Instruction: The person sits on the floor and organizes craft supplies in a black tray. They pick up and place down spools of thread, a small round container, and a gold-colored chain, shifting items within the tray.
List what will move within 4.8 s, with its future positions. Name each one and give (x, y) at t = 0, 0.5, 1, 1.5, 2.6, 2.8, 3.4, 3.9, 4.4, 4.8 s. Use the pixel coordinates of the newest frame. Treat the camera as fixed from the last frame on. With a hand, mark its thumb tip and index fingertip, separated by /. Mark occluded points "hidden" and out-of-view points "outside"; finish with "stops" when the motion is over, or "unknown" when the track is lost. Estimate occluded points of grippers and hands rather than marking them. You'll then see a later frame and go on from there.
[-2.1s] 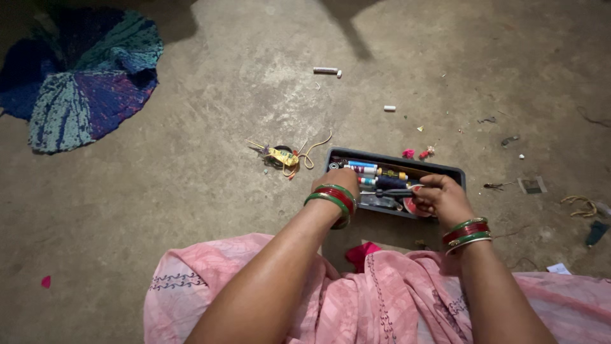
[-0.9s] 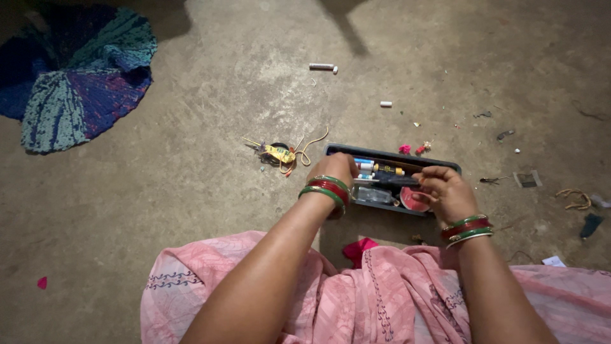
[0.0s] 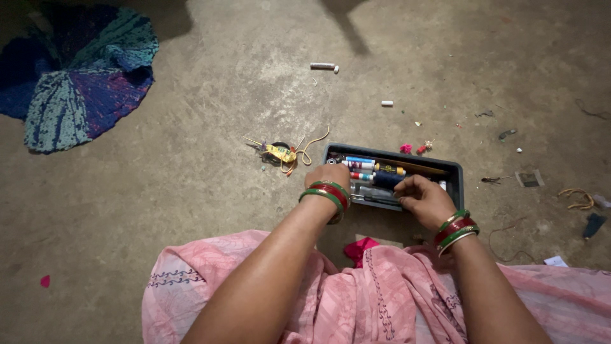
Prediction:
left hand: (339, 185)/(340, 179) (339, 185)/(341, 179) (321, 162)/(321, 158) (325, 167)/(321, 160) (327, 163)/(332, 156) (328, 159)/(333, 154) (334, 165)/(337, 159) (333, 165)/(338, 158) (333, 164)/(337, 159) (332, 171)/(337, 158)

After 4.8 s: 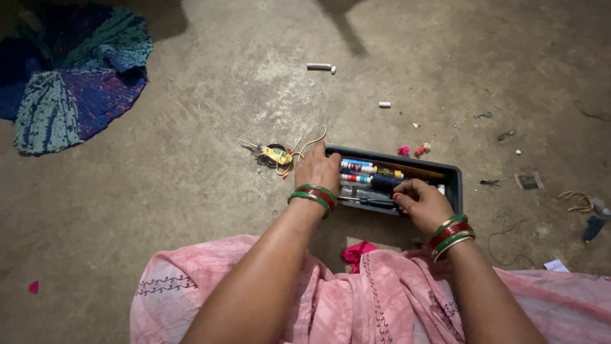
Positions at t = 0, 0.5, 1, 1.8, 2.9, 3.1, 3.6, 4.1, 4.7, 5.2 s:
black-handled screwdriver: (376, 202) (375, 202) (375, 202) (374, 202) (374, 202) (373, 200) (369, 198) stops
small metal bobbin: (336, 175) (336, 175) (336, 175) (327, 164) hidden hidden (376, 182) (354, 175) (330, 168) (330, 168)
left hand: (330, 175)/(335, 162) (328, 162)/(332, 155) (320, 171)/(319, 165) (328, 176)/(324, 172) (327, 176)/(322, 168) (340, 174)/(334, 167) (377, 178)/(371, 188) (346, 173)/(341, 166) (315, 179)/(308, 161) (325, 191)/(312, 169)
right hand: (396, 196)/(396, 192) (396, 196)/(396, 193) (395, 196)/(397, 193) (394, 197)/(396, 193) (394, 195)/(395, 191) (398, 189)/(398, 185) (381, 187)/(380, 180) stops

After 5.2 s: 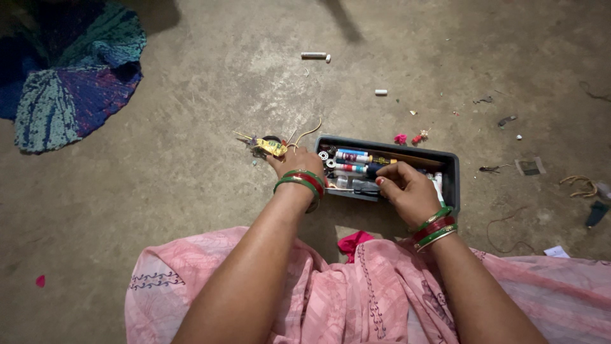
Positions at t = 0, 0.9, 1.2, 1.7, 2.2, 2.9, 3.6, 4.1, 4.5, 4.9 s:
black-handled screwdriver: (367, 191) (365, 190) (376, 178) (385, 169) (373, 192) (373, 194) (378, 188) (376, 187) (390, 164) (378, 188)
left hand: (326, 187)/(312, 165) (334, 176)/(334, 169) (326, 168)/(333, 160) (336, 166)/(341, 158) (327, 166)/(327, 162) (331, 181)/(333, 175) (331, 169)/(332, 168) (333, 167)/(335, 167) (339, 148)/(350, 150) (334, 168)/(336, 168)
right hand: (379, 181)/(381, 176) (380, 192)/(387, 190) (395, 179)/(397, 175) (411, 175)/(412, 167) (394, 195)/(393, 187) (395, 196)/(393, 186) (403, 193)/(400, 185) (399, 189)/(395, 182) (420, 167)/(420, 160) (402, 195)/(396, 181)

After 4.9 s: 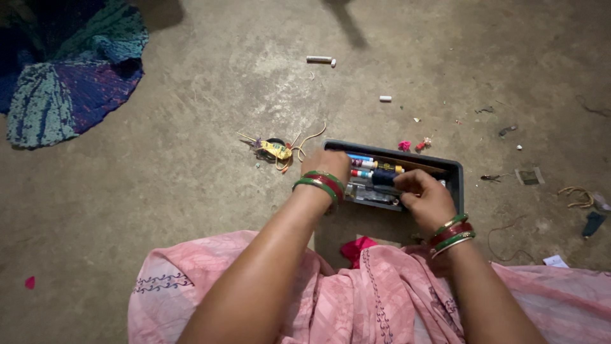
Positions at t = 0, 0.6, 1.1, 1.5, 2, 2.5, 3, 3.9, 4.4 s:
black-handled screwdriver: (381, 189) (380, 199) (368, 203) stops
right hand: (404, 196)/(398, 182) (406, 195)/(403, 187) (387, 189)/(391, 180) (373, 186)/(378, 173) (387, 181)/(391, 174) (376, 184)/(377, 177) (374, 186)/(378, 178) (380, 187)/(379, 173) (378, 185)/(376, 173)

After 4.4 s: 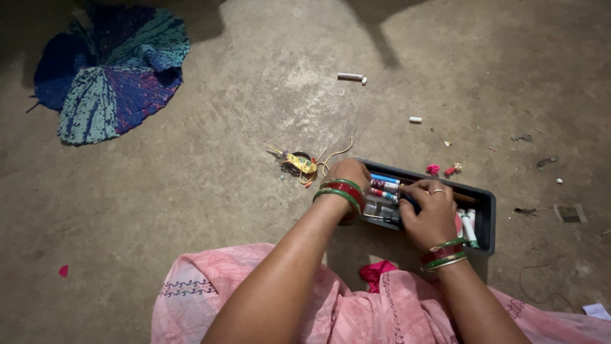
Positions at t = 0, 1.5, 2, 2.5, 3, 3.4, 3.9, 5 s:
left hand: (365, 182)/(369, 177) (358, 181)/(357, 178) (342, 160)/(349, 154) (352, 192)/(353, 168) (358, 166)/(365, 163) (363, 170)/(367, 168) (363, 168)/(366, 164) (347, 179)/(360, 172)

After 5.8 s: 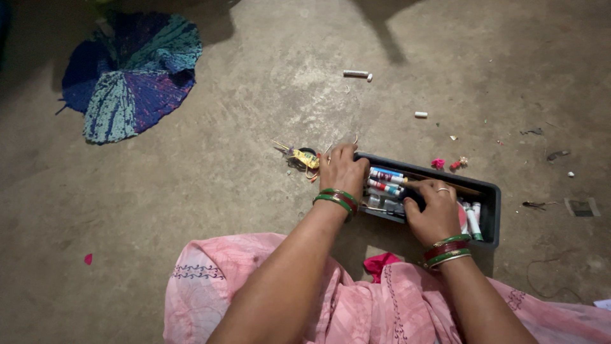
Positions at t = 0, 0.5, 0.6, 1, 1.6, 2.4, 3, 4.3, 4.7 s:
navy blue thread spool: (413, 196) (413, 196) (413, 196) (413, 196) (418, 190) (433, 189) (417, 192) stops
small round red container: (462, 216) (462, 216) (462, 216) (462, 216) (441, 203) (442, 209) (436, 208) (442, 209) (446, 209)
left hand: (361, 172)/(363, 168) (374, 172)/(383, 166) (382, 179)/(391, 171) (391, 199)/(401, 192) (390, 192)/(401, 187) (389, 186)/(400, 179) (389, 191)/(401, 181) (396, 196)/(405, 187) (398, 198)/(408, 188)
right hand: (408, 200)/(411, 186) (454, 186)/(454, 175) (463, 188)/(463, 177) (474, 205)/(475, 194) (428, 198)/(437, 187) (444, 198)/(454, 190) (428, 199)/(437, 192) (453, 206)/(458, 198) (475, 207)/(476, 202)

